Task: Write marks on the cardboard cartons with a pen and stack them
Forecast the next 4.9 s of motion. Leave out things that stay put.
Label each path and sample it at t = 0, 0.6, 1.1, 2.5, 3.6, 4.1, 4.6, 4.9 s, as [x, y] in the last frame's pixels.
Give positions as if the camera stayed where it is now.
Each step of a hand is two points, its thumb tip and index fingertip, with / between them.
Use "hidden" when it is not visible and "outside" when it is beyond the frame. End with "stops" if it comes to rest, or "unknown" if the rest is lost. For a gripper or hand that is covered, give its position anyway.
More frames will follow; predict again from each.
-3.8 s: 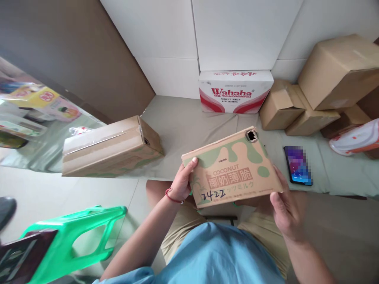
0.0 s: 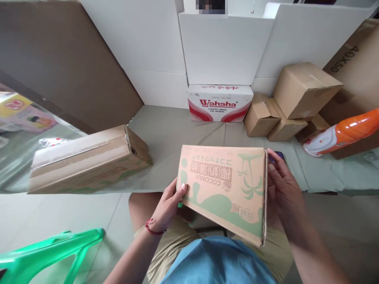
coconut-print carton marked 2422: [224, 188] [226, 174] [198, 184] [200, 175] [203, 177] stops
black and white pen: [251, 153] [251, 153] [251, 153] [240, 156] [234, 141] [234, 141] [235, 142] [237, 142]
left hand: [188, 183]/[193, 175] [193, 196]/[190, 183] [159, 193]/[163, 176] [211, 147]/[211, 146] [214, 143]/[210, 151] stops

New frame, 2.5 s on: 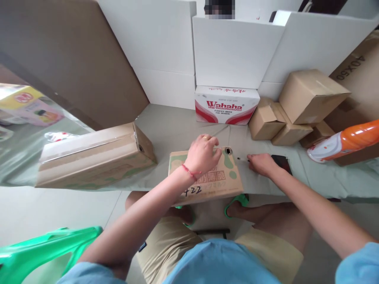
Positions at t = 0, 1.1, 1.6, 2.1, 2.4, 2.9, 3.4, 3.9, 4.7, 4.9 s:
black and white pen: [244, 159] [246, 146] [245, 146] [246, 146] [248, 147] [247, 147] [245, 147] [251, 148] stops
right hand: [248, 161]/[251, 161] [230, 144]/[229, 147] [230, 144]/[229, 149] [231, 145]/[230, 151] [234, 147]/[232, 152] [233, 147]/[231, 153] [232, 148]/[231, 153] [237, 148]/[234, 153] [238, 146]/[236, 150] [240, 147]/[236, 150]

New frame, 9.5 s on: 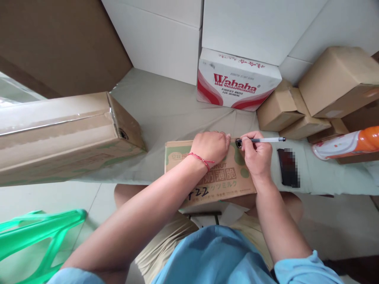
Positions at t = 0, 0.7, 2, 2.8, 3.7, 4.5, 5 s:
coconut-print carton marked 2422: [211, 174] [211, 174] [206, 169] [207, 167] [199, 169] [209, 165] [206, 165]
black and white pen: [263, 140] [264, 141] [262, 163] stops
black smartphone: [288, 167] [288, 167] [285, 164] [292, 173] [256, 168] [294, 176] [296, 175]
left hand: [230, 136]/[221, 143] [230, 136]/[222, 144] [229, 134]/[220, 142] [146, 199]/[143, 187] [200, 197]/[197, 175] [200, 197]/[198, 175] [139, 172]/[154, 161]
right hand: [244, 137]/[241, 142] [245, 138]/[242, 143] [277, 172]/[291, 172] [283, 177]/[290, 176] [235, 180]/[261, 164] [281, 180]/[298, 177] [268, 184]/[269, 174]

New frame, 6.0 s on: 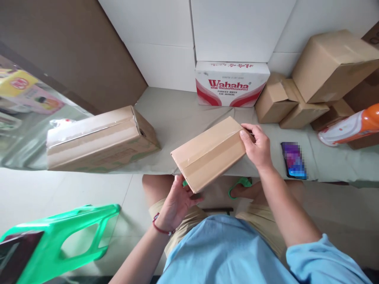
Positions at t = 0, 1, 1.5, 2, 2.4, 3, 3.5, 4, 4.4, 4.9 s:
coconut-print carton marked 2422: [210, 153] [206, 147] [172, 99] [172, 94] stops
coconut-print carton with clear tape: [102, 140] [102, 140] [102, 140] [102, 140] [102, 140] [135, 133] [140, 133] [192, 169] [208, 161] [205, 161]
left hand: [181, 174]/[195, 170] [169, 170]/[179, 161] [152, 121]/[164, 119] [177, 133]/[175, 132] [58, 168]/[60, 171] [120, 178]/[135, 176] [117, 162]/[127, 160] [160, 209]/[167, 202] [178, 200]/[187, 203] [175, 189]/[174, 181]
right hand: [241, 131]/[240, 127] [247, 134]/[248, 116] [259, 163]/[263, 153] [258, 163]/[259, 158] [261, 165]/[261, 160] [163, 147]/[163, 137] [174, 168]/[165, 151] [200, 216]/[180, 208] [186, 191]/[168, 178] [231, 146]/[241, 120]

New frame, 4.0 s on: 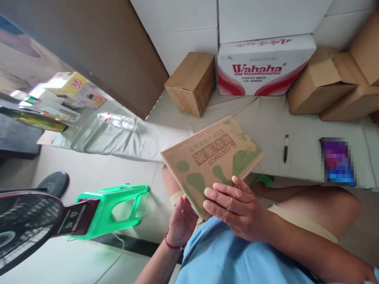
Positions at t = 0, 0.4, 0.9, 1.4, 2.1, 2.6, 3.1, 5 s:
coconut-print carton with clear tape: [212, 162] [236, 156] [234, 155] [221, 149] [245, 141] [252, 158] [231, 148] [257, 137]
left hand: [182, 197]/[188, 191] [200, 192]/[208, 196] [196, 181]/[195, 172] [176, 176]/[189, 167] [176, 178]/[193, 175] [186, 172]/[193, 162] [162, 146]/[185, 141] [224, 174]/[238, 178]
right hand: [222, 211]/[204, 204] [209, 186]/[191, 171] [258, 140]/[273, 110] [284, 163]/[262, 131] [286, 163]/[299, 129] [283, 146]/[283, 153] [270, 142]/[275, 162] [290, 165]/[252, 150]

